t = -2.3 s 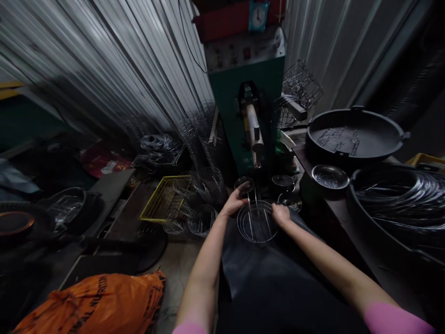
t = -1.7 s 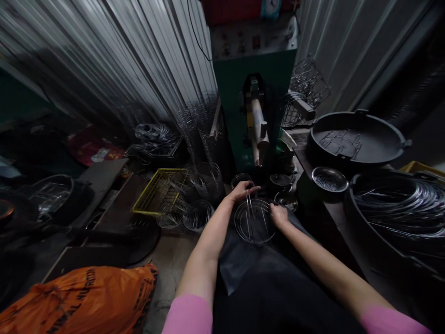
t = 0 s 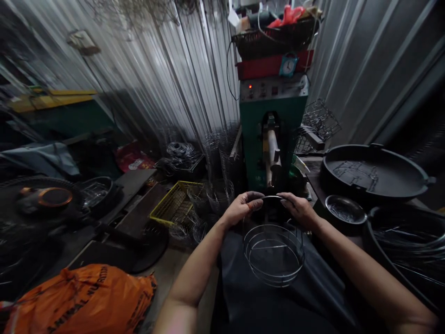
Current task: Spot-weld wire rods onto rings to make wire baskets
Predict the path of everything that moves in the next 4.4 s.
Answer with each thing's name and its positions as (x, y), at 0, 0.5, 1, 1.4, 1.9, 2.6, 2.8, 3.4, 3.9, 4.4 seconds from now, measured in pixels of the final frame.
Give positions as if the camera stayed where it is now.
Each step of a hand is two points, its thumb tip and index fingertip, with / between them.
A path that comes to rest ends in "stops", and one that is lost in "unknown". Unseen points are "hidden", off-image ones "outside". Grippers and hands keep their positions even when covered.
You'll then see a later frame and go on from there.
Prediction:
round wire basket with handle: (273, 247) (276, 254) (277, 239) (277, 233) (276, 233) (276, 233) (275, 232) (277, 233) (276, 230) (273, 231)
left hand: (263, 202)/(265, 198) (263, 204)/(267, 199) (262, 198)/(269, 194) (262, 193)/(269, 189) (261, 193)/(269, 189) (266, 189)/(269, 189) (265, 189)/(269, 188) (265, 189)/(268, 188) (240, 204)/(245, 208) (252, 240)/(261, 243)
right hand: (282, 201)/(276, 195) (282, 205)/(274, 197) (285, 198)/(277, 193) (283, 192)/(277, 188) (283, 192)/(277, 188) (282, 192)/(276, 189) (280, 191)/(277, 190) (285, 188)/(282, 194) (284, 188)/(284, 195) (284, 188)/(286, 197)

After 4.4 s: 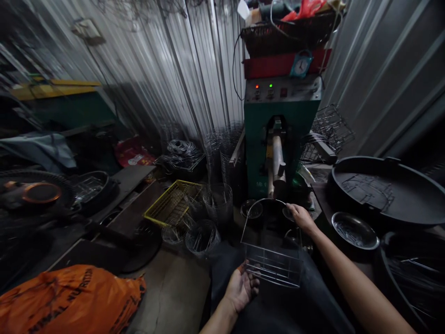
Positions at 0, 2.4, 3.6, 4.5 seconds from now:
round wire basket with handle: (271, 252) (267, 270) (258, 253) (261, 220)
short wire piece: hidden hidden (278, 238) (278, 206)
left hand: (247, 260)/(256, 265) (253, 296)/(250, 276) (252, 264)/(247, 259) (257, 226)/(254, 226)
right hand: (287, 204)/(288, 213) (354, 225)/(355, 228) (280, 238)/(280, 244) (279, 207)/(279, 212)

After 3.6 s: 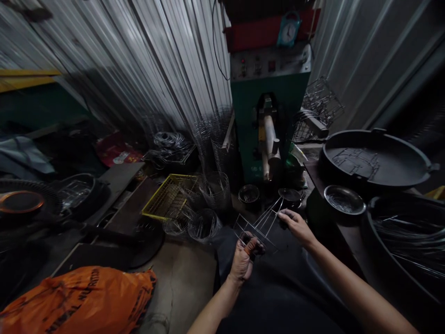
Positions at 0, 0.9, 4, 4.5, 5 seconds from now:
round wire basket with handle: (259, 229) (259, 199) (257, 225) (245, 225) (247, 218)
short wire piece: (277, 213) (275, 185) hidden hidden hidden
short wire piece: hidden hidden (317, 201) (293, 201) (267, 202)
left hand: (255, 240)/(250, 236) (256, 205)/(253, 206) (253, 230)/(250, 227) (242, 227)/(238, 218) (247, 223)/(242, 217)
right hand: (278, 214)/(279, 219) (275, 185)/(276, 190) (318, 207)/(314, 205) unknown

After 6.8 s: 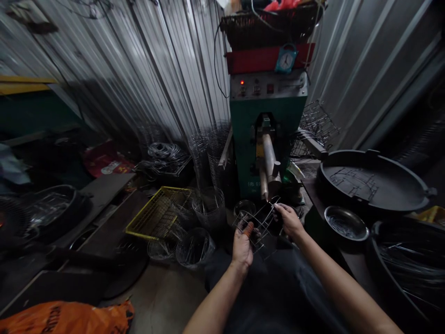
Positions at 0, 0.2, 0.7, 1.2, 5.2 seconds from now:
round wire basket with handle: (257, 225) (259, 226) (257, 225) (255, 225) (266, 261)
left hand: (252, 222)/(249, 218) (253, 220)/(249, 216) (255, 224)/(250, 220) (253, 221)/(246, 216) (227, 250)/(227, 243)
right hand: (274, 205)/(275, 209) (273, 204)/(274, 207) (273, 240)/(269, 239) (270, 235)/(267, 233) (287, 261)/(279, 256)

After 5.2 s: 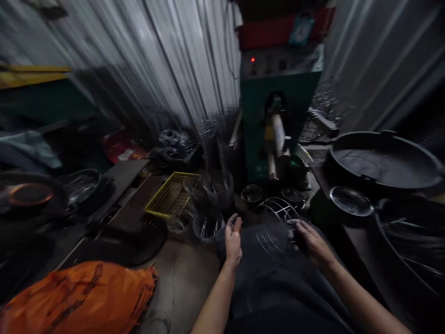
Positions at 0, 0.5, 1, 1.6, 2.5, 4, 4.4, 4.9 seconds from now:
round wire basket with handle: (275, 225) (289, 250) (291, 244) (281, 222) (269, 221) (274, 199) (273, 197) (273, 195)
long curved wire rod: hidden hidden hidden (350, 194) (281, 220) (286, 186) (286, 187) (287, 182)
left hand: (240, 218)/(238, 214) (292, 246)/(285, 234) (291, 235)/(285, 227) (270, 204)/(278, 206) (273, 214)/(269, 207) (274, 191)/(269, 187) (274, 194)/(269, 189) (275, 189)/(270, 184)
right hand: (294, 224)/(286, 222) (392, 206)/(391, 200) outside (382, 202)/(369, 198) (288, 218)/(288, 219) (295, 186)/(292, 187) (294, 186)/(290, 186) (295, 181)/(291, 182)

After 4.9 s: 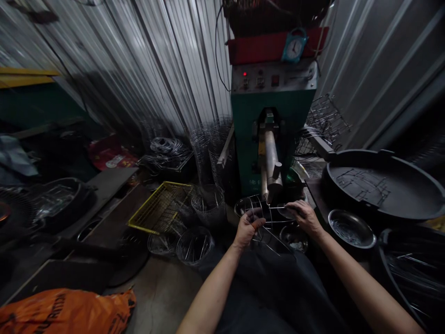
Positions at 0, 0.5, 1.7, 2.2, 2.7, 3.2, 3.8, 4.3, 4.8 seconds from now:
long curved wire rod: (280, 208) (277, 205) (278, 204) (278, 205) (288, 206) (286, 206) (290, 205) (283, 202) (282, 199)
left hand: (265, 219)/(261, 210) (264, 216)/(260, 207) (263, 215)/(261, 207) (262, 215)/(260, 207) (263, 215)/(260, 207) (263, 215)/(261, 207) (265, 216)/(261, 208) (262, 214)/(258, 207) (262, 210)/(259, 206)
right hand: (288, 209)/(285, 208) (287, 205)/(284, 206) (287, 206)/(285, 205) (287, 207)/(283, 206) (304, 209)/(300, 210) (302, 208)/(299, 209) (271, 235)/(266, 229) (287, 216)/(284, 215) (284, 210)/(281, 210)

